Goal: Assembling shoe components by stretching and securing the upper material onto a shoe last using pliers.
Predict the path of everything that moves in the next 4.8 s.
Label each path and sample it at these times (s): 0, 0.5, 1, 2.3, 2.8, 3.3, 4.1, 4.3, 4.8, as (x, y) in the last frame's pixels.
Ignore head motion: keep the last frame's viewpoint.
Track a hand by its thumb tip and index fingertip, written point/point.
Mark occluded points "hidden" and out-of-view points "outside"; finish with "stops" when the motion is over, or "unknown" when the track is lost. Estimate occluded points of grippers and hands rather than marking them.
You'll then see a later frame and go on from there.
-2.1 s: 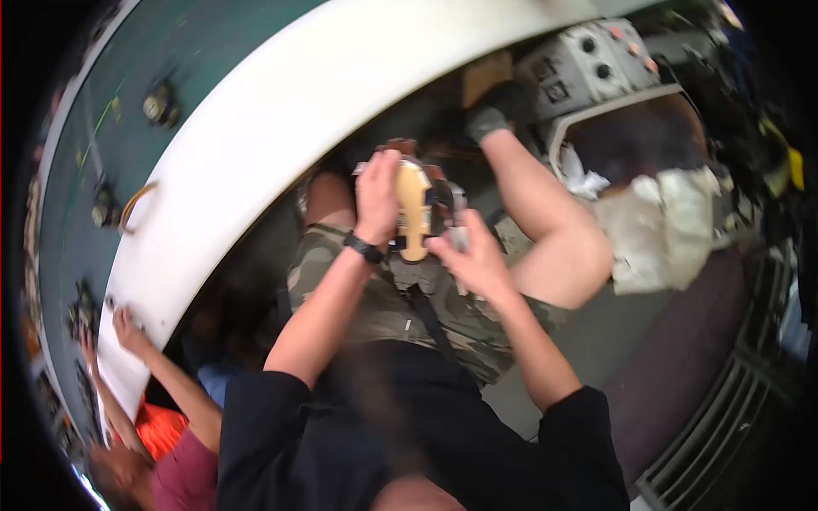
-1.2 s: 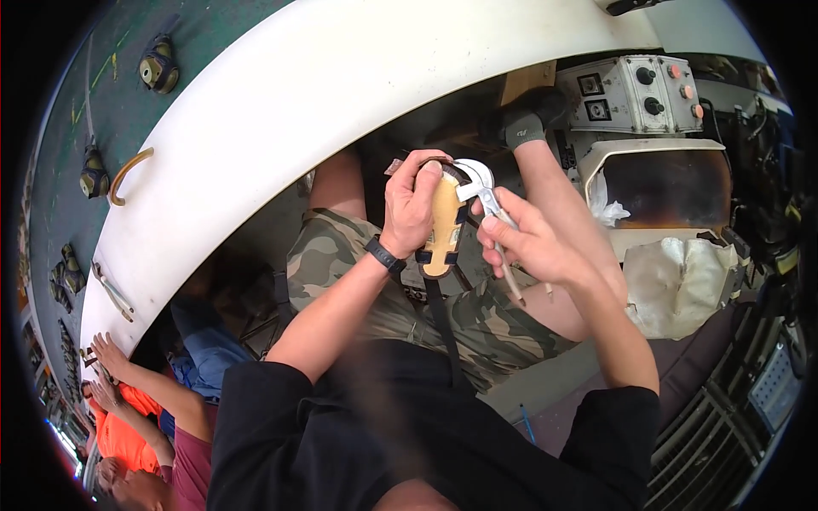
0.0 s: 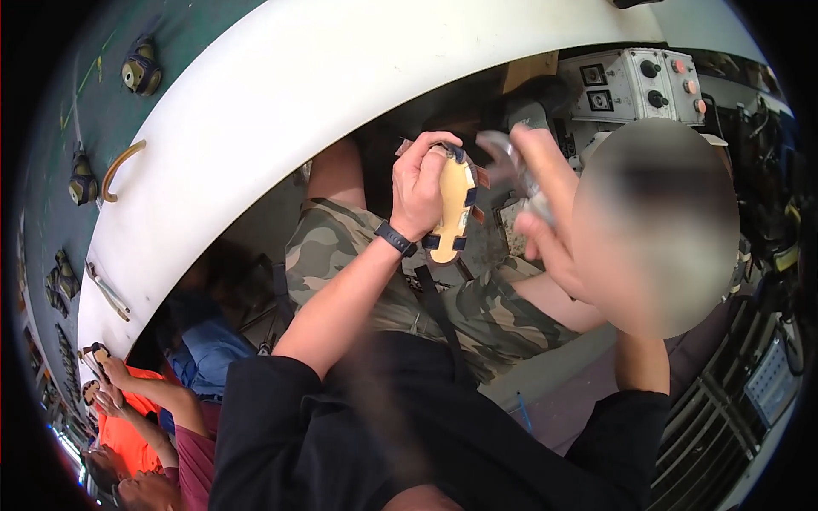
metal lasting pliers: (518, 176) (478, 181) (485, 195) (491, 197) (476, 199) (488, 196) (479, 196) (515, 174) (464, 129)
left hand: (439, 151)/(457, 145) (436, 151)/(458, 144) (437, 162)/(459, 144) (433, 149)/(460, 150) (440, 148)/(464, 152) (436, 144)/(457, 147) (432, 147)/(454, 150) (435, 144)/(457, 149) (427, 139)/(456, 145)
right hand: (536, 224)/(514, 156) (474, 202)/(489, 137) (491, 216)/(482, 144) (494, 227)/(500, 150) (489, 233)/(480, 164) (495, 224)/(491, 156) (497, 228)/(480, 161) (531, 202)/(519, 117) (484, 182)/(469, 107)

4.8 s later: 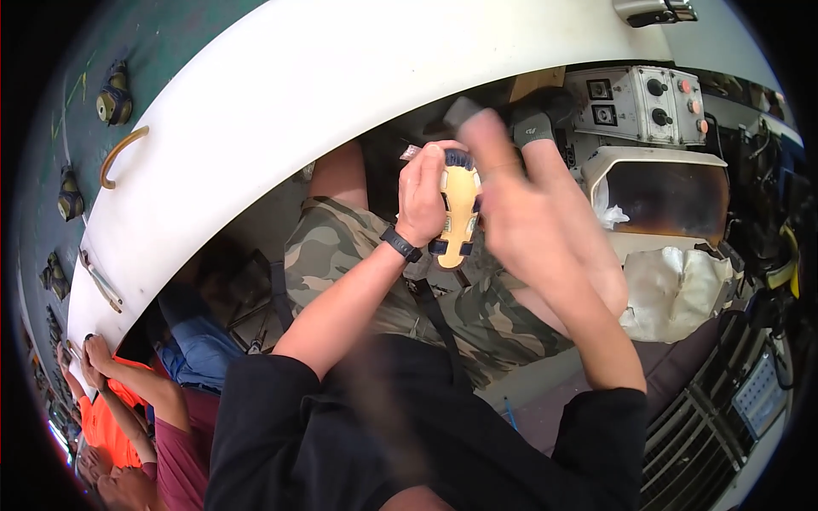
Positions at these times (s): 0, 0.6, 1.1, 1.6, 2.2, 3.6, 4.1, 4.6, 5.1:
metal lasting pliers: (476, 138) (547, 164) (535, 171) (531, 170) (617, 174) (461, 284) (523, 187) (539, 197) (482, 239)
navy sandal on green last: (456, 208) (450, 217) outside outside stops
navy sandal on green last: hidden outside outside outside outside (407, 246) (451, 289) (444, 286) (453, 236)
left hand: (435, 145)/(463, 152) (464, 201)/(456, 155) outside outside outside (392, 231)/(404, 175) (407, 268)/(459, 258) (408, 273)/(454, 267) (427, 196)/(429, 173)
right hand: (491, 191)/(482, 116) (539, 187)/(565, 130) (527, 202)/(553, 143) (527, 211)/(549, 146) (632, 144)/(628, 126) (422, 321)/(470, 281) (479, 227)/(503, 194) (490, 223)/(517, 196) (425, 283)/(479, 240)

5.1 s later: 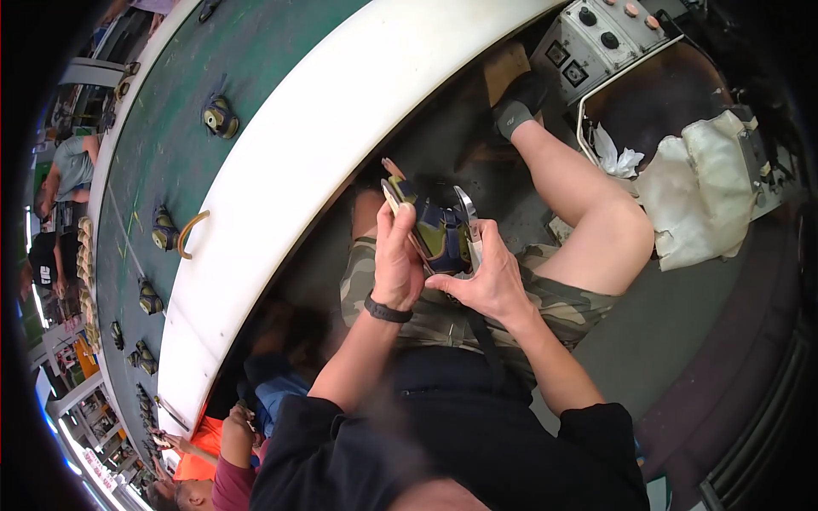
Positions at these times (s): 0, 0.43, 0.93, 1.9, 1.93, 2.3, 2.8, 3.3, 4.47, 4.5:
metal lasting pliers: (470, 226) (473, 238) (464, 268) (504, 188) (495, 186) (463, 183) (467, 197) (462, 190) (451, 170) (452, 170)
navy sandal on green last: (431, 227) (430, 216) (441, 226) (436, 199) (435, 200) (439, 212) stops
left hand: (400, 204)/(405, 189) (401, 171)/(421, 169) (416, 179)/(431, 174) (416, 157)/(436, 153) (416, 160)/(435, 155) (421, 176)/(433, 168) (420, 175)/(431, 167) (424, 176)/(435, 166) (418, 176)/(429, 157) (418, 176)/(428, 155)
right hand: (432, 280)/(471, 228) (445, 255)/(462, 238) (453, 252)/(460, 238) (493, 211)/(493, 200) (490, 209)/(487, 199) (462, 194)/(458, 198) (462, 213)/(460, 209) (490, 215)/(492, 201) (461, 194)/(447, 138) (463, 192)/(449, 135)

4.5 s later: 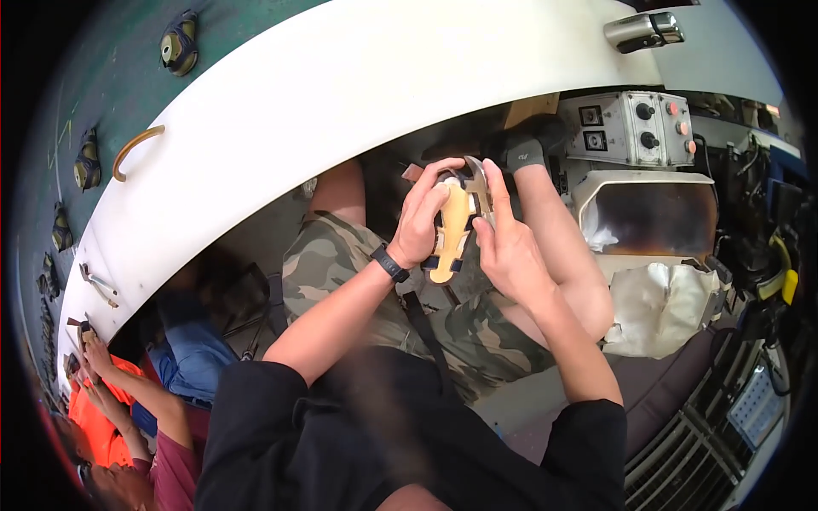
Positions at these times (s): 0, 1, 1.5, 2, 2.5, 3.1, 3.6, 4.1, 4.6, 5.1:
metal lasting pliers: (482, 198) (485, 219) (483, 217) (479, 215) (489, 218) (478, 218) (536, 160) (449, 177) (511, 181) (538, 190)
navy sandal on green last: (450, 227) (451, 231) (451, 231) (452, 230) (451, 229) (450, 228) (447, 227) (448, 229) (454, 230) outside
left hand: (443, 186)/(461, 166) (444, 186)/(464, 168) (442, 183)/(465, 168) (441, 174)/(464, 176) (444, 168)/(465, 176) (444, 169)/(463, 177) (436, 171)/(457, 176) (429, 169)/(453, 176) (469, 216)/(461, 179) outside
right hand: (481, 223)/(498, 163) (487, 246)/(490, 187) (488, 245)/(485, 190) (495, 248)/(490, 188) (497, 244)/(498, 180) (493, 249)/(482, 190) (541, 201)/(547, 119) (465, 218)/(447, 155) (516, 208)/(522, 146) (535, 220)/(555, 170)

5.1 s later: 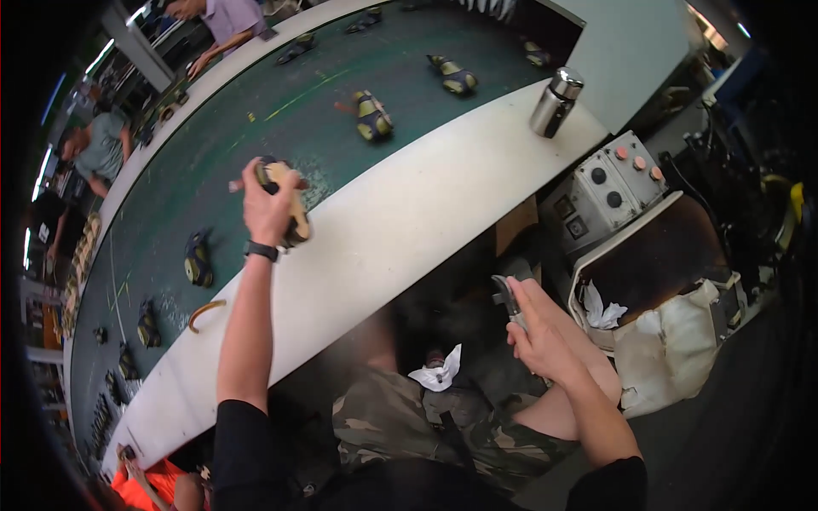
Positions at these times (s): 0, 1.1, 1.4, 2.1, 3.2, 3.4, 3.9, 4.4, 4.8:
metal lasting pliers: (510, 304) (475, 330) (484, 326) (526, 258) (486, 347) (483, 358) (470, 382) stops
navy sandal on green last: (285, 202) (254, 201) stops
navy sandal on green last: (371, 115) (356, 112) (360, 124) (446, 347) (443, 340) (443, 356) (446, 363) (445, 353) (449, 350)
left hand: (295, 174)/(262, 162) (374, 125)/(339, 117) (342, 133)/(364, 126) (415, 345)/(466, 335) (463, 355)/(419, 314) (414, 340)/(410, 319) (430, 318)/(446, 318) (426, 300)/(449, 306) (429, 300)/(451, 300)
right hand: (515, 329)/(519, 281) (490, 363)/(479, 313) (493, 357)/(489, 305) (496, 291)/(512, 262) (445, 385)/(480, 351) (451, 391)/(471, 351) (452, 395)/(463, 359) (448, 381)/(460, 368) (449, 378)/(464, 373)

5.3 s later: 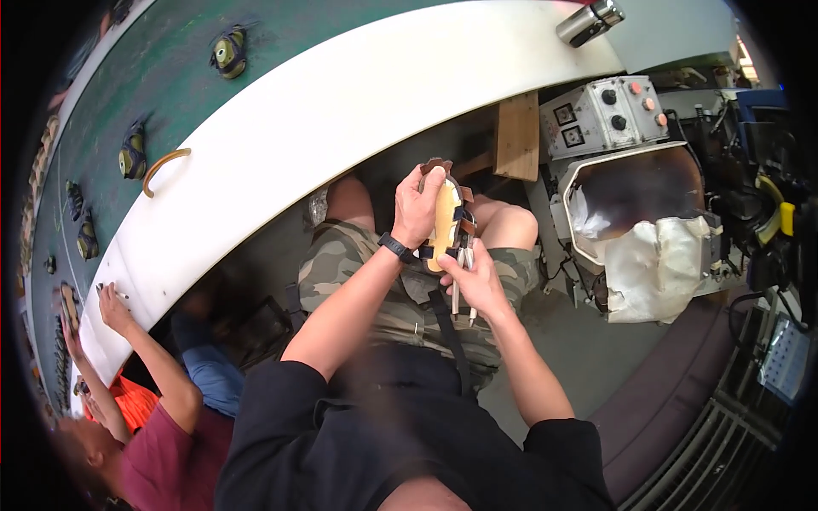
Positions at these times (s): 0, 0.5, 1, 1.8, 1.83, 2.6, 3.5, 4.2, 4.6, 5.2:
metal lasting pliers: (465, 258) (482, 210) (475, 207) (472, 208) (473, 206) (464, 184) (471, 207) (456, 203) (471, 204) (479, 207)
left hand: (438, 167)/(449, 169) (431, 185)/(442, 182) (433, 185)/(443, 180) (433, 184)/(450, 179) (432, 184)/(450, 178) (429, 174)/(445, 169) (430, 185)/(450, 171) (424, 172)/(448, 176) stops
right hand: (441, 255)/(455, 249) (484, 224)/(471, 219) (477, 224)/(464, 225) (493, 238)/(498, 224) (492, 238)/(498, 224) (480, 199)/(476, 144) (480, 222)/(467, 171) (483, 234)/(459, 178) (478, 224)/(470, 171) (503, 238)/(473, 186)

